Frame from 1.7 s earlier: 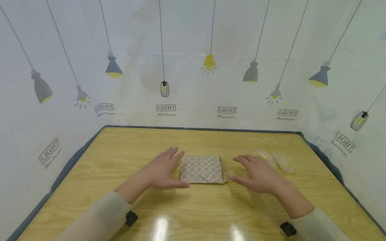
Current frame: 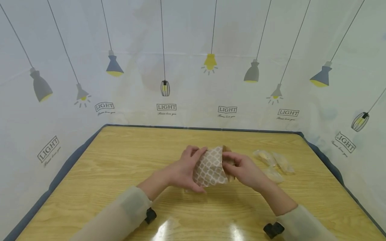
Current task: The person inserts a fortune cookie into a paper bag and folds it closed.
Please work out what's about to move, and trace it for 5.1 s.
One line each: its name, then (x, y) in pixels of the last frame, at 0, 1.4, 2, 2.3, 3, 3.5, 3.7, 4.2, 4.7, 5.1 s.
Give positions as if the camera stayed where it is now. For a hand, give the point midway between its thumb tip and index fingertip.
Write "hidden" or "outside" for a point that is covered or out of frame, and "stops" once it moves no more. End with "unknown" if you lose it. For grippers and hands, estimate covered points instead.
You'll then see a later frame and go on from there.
wrapped fortune cookie: (274, 175) (274, 175) (274, 175) (274, 175) (266, 176) (262, 173) (259, 166) (253, 155) (234, 158) (227, 163)
right hand: (219, 158) (222, 163) (236, 161) (264, 162) (263, 176) (260, 170) (259, 163) (250, 152) (238, 155) (231, 159)

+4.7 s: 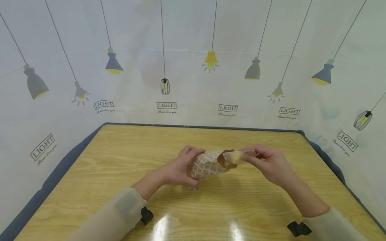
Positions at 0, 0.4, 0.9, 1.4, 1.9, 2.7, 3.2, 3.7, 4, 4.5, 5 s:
wrapped fortune cookie: (236, 157) (229, 162) hidden hidden hidden hidden hidden hidden hidden hidden hidden
wrapped fortune cookie: (285, 161) (285, 161) (285, 161) (285, 161) (285, 161) (285, 161) (285, 161) (285, 161) (285, 161) (287, 166) (277, 157)
right hand: (240, 154) (232, 158) (222, 167) (218, 166) (222, 169) (224, 171) (234, 168) (278, 152) (279, 155) (281, 163) (280, 152)

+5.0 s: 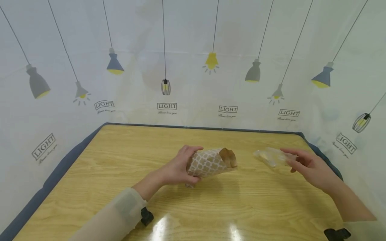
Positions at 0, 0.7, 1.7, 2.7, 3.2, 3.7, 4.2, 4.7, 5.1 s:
wrapped fortune cookie: (279, 157) (240, 159) hidden hidden hidden hidden hidden hidden hidden
right hand: (280, 153) (247, 157) (225, 164) (224, 168) (226, 169) (236, 168) (263, 152) (261, 155) (261, 157)

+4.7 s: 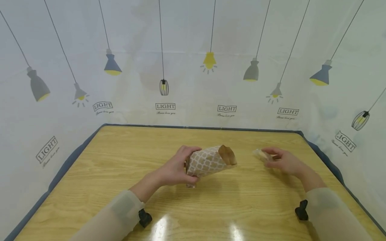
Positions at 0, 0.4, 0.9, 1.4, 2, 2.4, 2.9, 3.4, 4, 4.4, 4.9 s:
wrapped fortune cookie: (264, 156) (263, 160) (257, 151) (234, 160) hidden hidden hidden hidden hidden hidden hidden
left hand: (200, 162) (200, 163) (201, 162) (204, 165) (203, 161) (205, 162) (204, 162) (204, 161) (203, 164) (205, 164) (212, 161)
right hand: (260, 154) (260, 156) (257, 149) (235, 158) (227, 161) (219, 168) (217, 168) (217, 164) (218, 173) (221, 168) (223, 168)

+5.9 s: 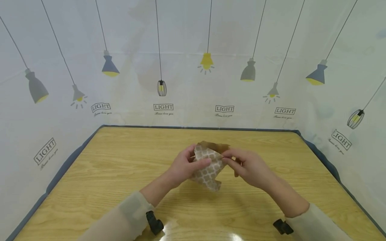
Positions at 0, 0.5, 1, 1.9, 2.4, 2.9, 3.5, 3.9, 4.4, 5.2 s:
patterned brown paper bag: (208, 165) (211, 163) (211, 165) (213, 165) (211, 168) (211, 172) (212, 180) stops
right hand: (221, 159) (219, 152) (220, 151) (222, 153) (221, 153) (221, 149) (221, 156) (221, 154) (223, 156) (215, 156)

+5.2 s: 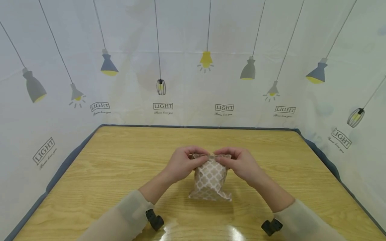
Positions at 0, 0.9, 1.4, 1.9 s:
patterned brown paper bag: (210, 177) (212, 173) (211, 166) (212, 170)
left hand: (208, 155) (199, 151) (197, 148) (198, 154)
right hand: (215, 155) (222, 153) (222, 150) (221, 155)

